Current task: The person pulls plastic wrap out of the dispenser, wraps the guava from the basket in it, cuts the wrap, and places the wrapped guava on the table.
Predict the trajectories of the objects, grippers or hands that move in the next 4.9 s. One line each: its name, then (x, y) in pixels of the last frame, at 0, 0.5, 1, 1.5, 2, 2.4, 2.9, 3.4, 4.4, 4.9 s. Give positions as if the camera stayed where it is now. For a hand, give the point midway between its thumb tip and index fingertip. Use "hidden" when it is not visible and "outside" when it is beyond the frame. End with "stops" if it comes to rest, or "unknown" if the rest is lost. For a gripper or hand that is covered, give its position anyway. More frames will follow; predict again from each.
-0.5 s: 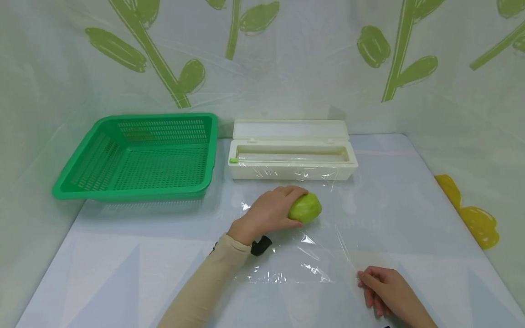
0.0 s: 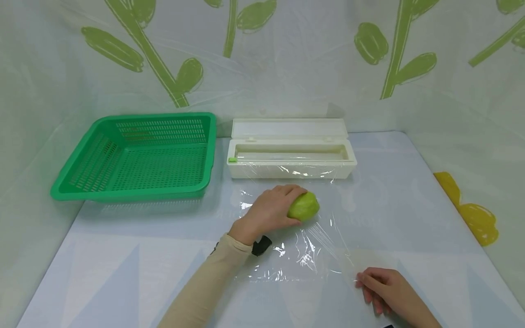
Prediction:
green guava: (303, 206) (303, 207) (304, 208) (304, 210) (300, 208) (302, 210) (300, 209) (297, 207) (291, 208) (288, 208)
clear plastic wrap sheet: (294, 231) (292, 234) (290, 236) (288, 236) (281, 231) (281, 225) (281, 223) (278, 223) stops
left hand: (302, 208) (303, 208) (304, 208) (300, 209) (299, 208) (300, 209) (300, 205) (293, 194) (286, 205) (276, 204)
right hand: (359, 284) (357, 290) (348, 279) (322, 248) (304, 213) (300, 199) (295, 194) (291, 189) (285, 193) (282, 195)

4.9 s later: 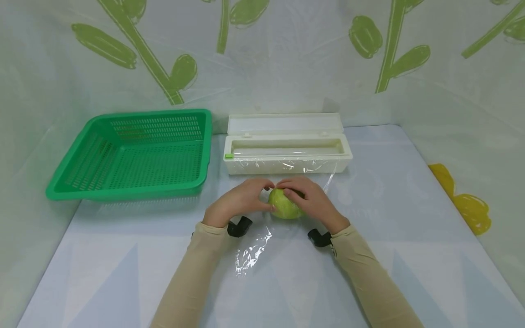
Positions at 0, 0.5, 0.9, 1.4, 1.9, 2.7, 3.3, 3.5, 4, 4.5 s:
left hand: (273, 200) (265, 209) (257, 228) (235, 245) (234, 264) (236, 267) (237, 273) (241, 278) (247, 278) (250, 278)

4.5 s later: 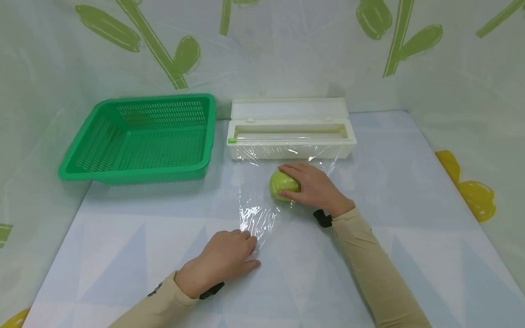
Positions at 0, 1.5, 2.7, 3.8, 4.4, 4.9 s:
clear plastic wrap sheet: (269, 198) (278, 183) (291, 181) (291, 174) stops
left hand: (251, 259) (265, 210) (285, 165) (282, 154) (281, 156) (275, 156)
right hand: (277, 182) (278, 181) (284, 171) (285, 166) (280, 176) (280, 176)

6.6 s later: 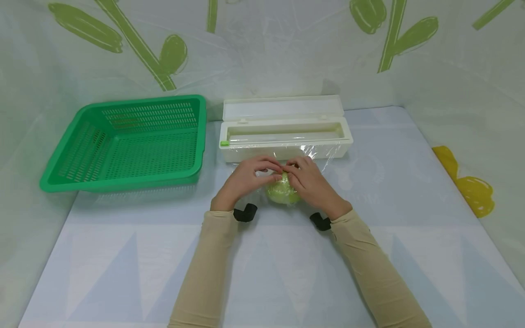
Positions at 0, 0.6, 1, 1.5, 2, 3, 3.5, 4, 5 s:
green guava: (283, 188) (283, 183) (282, 180) (281, 177) (281, 174) (281, 170) stops
clear plastic wrap sheet: (284, 179) (284, 176) (282, 173) (280, 171) (281, 169) (281, 166) stops
left hand: (280, 175) (280, 181) (279, 177) (276, 169) (273, 165) (265, 167) (248, 162) (230, 145) (227, 141)
right hand: (284, 170) (284, 169) (276, 175) (277, 178) (277, 173) stops

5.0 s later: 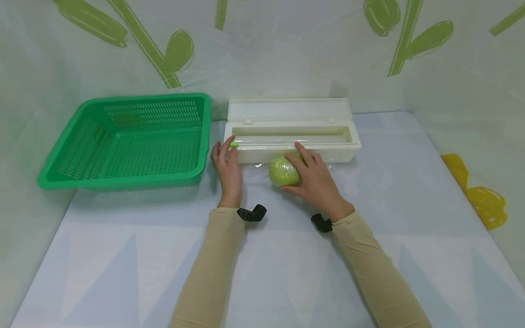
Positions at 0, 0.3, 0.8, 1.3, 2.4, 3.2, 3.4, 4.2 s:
small green slide cutter: (235, 143) (236, 144) (239, 144) (241, 144) (247, 144) (252, 143) stops

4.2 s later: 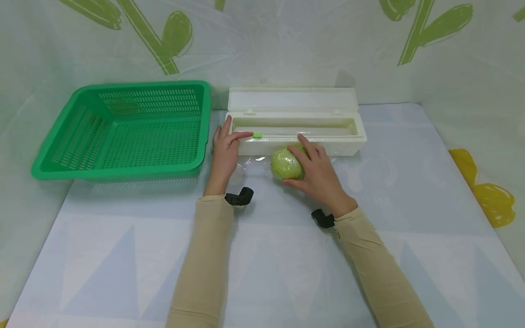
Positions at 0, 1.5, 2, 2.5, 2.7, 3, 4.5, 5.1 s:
left hand: (241, 136) (254, 132) (253, 133) (252, 133) (252, 133) (253, 135) (261, 131) (261, 135)

